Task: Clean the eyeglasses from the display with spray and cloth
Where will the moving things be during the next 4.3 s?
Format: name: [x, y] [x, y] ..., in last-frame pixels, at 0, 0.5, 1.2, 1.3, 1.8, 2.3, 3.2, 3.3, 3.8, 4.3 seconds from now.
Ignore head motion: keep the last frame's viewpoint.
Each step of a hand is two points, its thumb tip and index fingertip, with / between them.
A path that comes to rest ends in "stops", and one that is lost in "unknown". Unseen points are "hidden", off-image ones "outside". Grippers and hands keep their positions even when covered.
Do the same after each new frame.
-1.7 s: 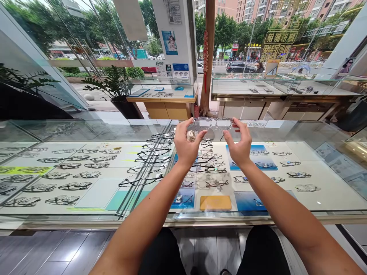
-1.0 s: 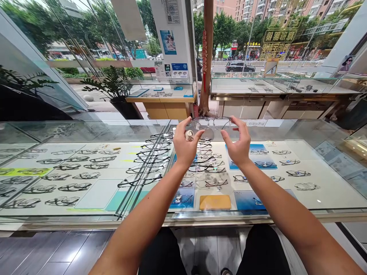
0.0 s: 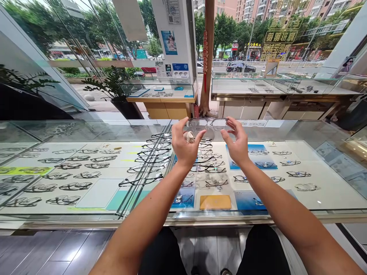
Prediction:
thin metal-rimmed eyeglasses: [209, 123] [208, 123] [208, 125] [208, 125] [211, 130] [212, 131] [211, 132] [211, 132] [207, 130] [213, 129]
beige cleaning cloth: [189, 137] [187, 135] [190, 135] [190, 135] [197, 138] [198, 138] [201, 141] [200, 141] [195, 137] hidden
left hand: [206, 131]/[188, 119] [203, 130]/[188, 118] [206, 132]/[191, 119] [206, 132]/[191, 119] [213, 138]/[203, 122] [217, 141]/[206, 123] [217, 137]/[214, 141] [217, 137]/[212, 140] [203, 135]/[204, 137] [206, 131]/[207, 130]
right hand: [222, 131]/[226, 117] [229, 125]/[226, 120] [229, 124]/[226, 125] [228, 124]/[227, 125] [221, 131]/[219, 131] [219, 134]/[218, 137] [215, 138]/[211, 138] [215, 139]/[210, 137] [229, 130]/[239, 139] [232, 133]/[240, 138]

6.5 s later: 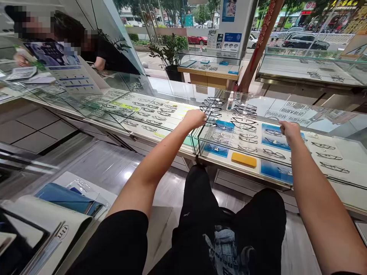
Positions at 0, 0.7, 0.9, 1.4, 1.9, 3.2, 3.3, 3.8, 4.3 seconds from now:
black-framed eyeglasses: [209, 119] [253, 96] [262, 89] [261, 89] [260, 91] [266, 89] [264, 91] [261, 92] [299, 87]
beige cleaning cloth: hidden [242, 93] [248, 91] [246, 97] [243, 99] [242, 97] [241, 95] [244, 99] [251, 110]
left hand: [203, 122]/[203, 123] [256, 95]/[248, 100] [264, 89]/[254, 95] [261, 94]/[256, 97] [259, 95]/[253, 101] [256, 93]/[252, 98] [254, 91]/[250, 96] [259, 95]/[254, 100] [260, 106]/[261, 103]

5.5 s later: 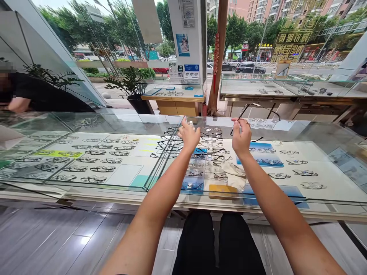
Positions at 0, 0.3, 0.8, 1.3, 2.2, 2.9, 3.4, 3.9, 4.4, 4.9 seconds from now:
black-framed eyeglasses: [256, 119] [253, 119] [242, 121] [220, 128] [231, 121] [231, 122] [231, 122] [232, 122] [249, 119] [250, 119]
small spray bottle: [185, 122] [194, 128] [205, 125] [202, 129] hidden [193, 122] [192, 126] [192, 126] [194, 130] [194, 130]
left hand: [197, 130]/[188, 118] [195, 132]/[194, 126] [205, 116]/[211, 118] [196, 112]/[205, 133] unknown
right hand: [237, 121]/[230, 121] [235, 122]/[228, 122] [226, 124]/[221, 129] [217, 129]/[214, 137] [225, 122]/[222, 131] [225, 123]/[222, 130] [225, 123]/[221, 130] [226, 123]/[222, 129] [243, 116]/[238, 121] [246, 115]/[239, 121]

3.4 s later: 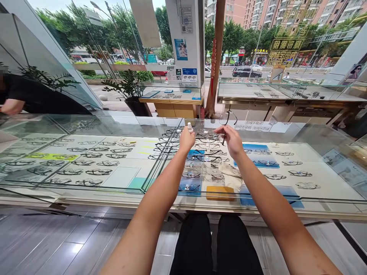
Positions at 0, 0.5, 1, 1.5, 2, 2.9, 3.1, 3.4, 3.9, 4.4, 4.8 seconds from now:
black-framed eyeglasses: [228, 125] [229, 124] [245, 121] [246, 122] [241, 121] [229, 124] [228, 124] [225, 129] stops
beige cleaning cloth: [231, 176] [231, 176] [231, 176] [234, 177] [217, 138] stops
left hand: [193, 133]/[193, 131] [195, 134]/[190, 129] [219, 139]/[217, 139] [237, 166]/[234, 167] [212, 124]/[209, 128] [218, 128]/[212, 132] [220, 130]/[215, 134] [221, 132]/[214, 132] [224, 136]/[223, 139] [226, 139]/[224, 137] [223, 134]/[222, 134]
right hand: [222, 125]/[219, 132] [223, 125]/[219, 131] [240, 119]/[234, 124] [242, 118]/[236, 123] [237, 118]/[232, 124] [226, 123]/[222, 128] [225, 123]/[222, 127] [223, 125]/[220, 129] [223, 126]/[220, 130] [221, 127]/[221, 130] [220, 128]/[223, 132]

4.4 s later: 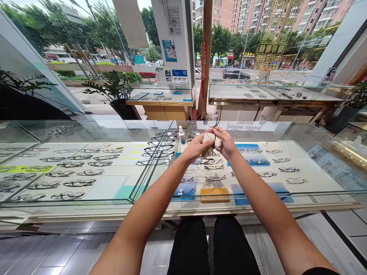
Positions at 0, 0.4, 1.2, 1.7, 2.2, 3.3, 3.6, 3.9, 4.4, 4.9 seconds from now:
black-framed eyeglasses: [216, 130] [214, 130] [214, 130] [213, 130] [214, 130] [214, 129] [212, 130] [212, 132] [206, 131] [206, 133]
beige cleaning cloth: [210, 141] [209, 142] [211, 144] [210, 142] [210, 142] [210, 141] [208, 141] [207, 139] [199, 134] [201, 137]
left hand: [217, 141]/[215, 138] [214, 135]/[214, 135] [214, 137]/[214, 140] [214, 135]/[212, 136] [215, 136]/[213, 135] [215, 140]/[215, 137] [212, 134]/[212, 134] [203, 127]/[205, 134] [194, 119]/[201, 127] [202, 127]/[203, 132]
right hand: [212, 129]/[212, 132] [211, 130]/[214, 133] [213, 129]/[215, 132] [210, 130]/[213, 133] [211, 129]/[211, 132] [213, 128]/[212, 131] [210, 130]/[207, 131] [215, 127]/[213, 129] [207, 134]/[207, 138] [208, 135]/[207, 139]

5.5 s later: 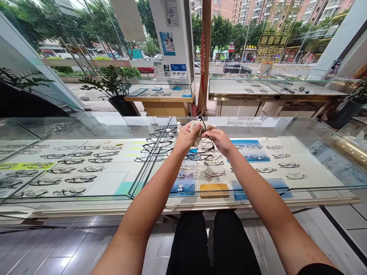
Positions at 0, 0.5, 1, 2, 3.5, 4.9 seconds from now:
left hand: [202, 123]/[202, 126] [199, 121]/[199, 128] [206, 129]/[203, 126] [201, 123]/[200, 128] [190, 114]/[193, 122] [210, 135]/[203, 117]
right hand: [203, 133]/[203, 136] [202, 135]/[202, 139] [204, 133]/[205, 136] [200, 138]/[200, 140] [206, 130]/[206, 134] [212, 129]/[212, 136]

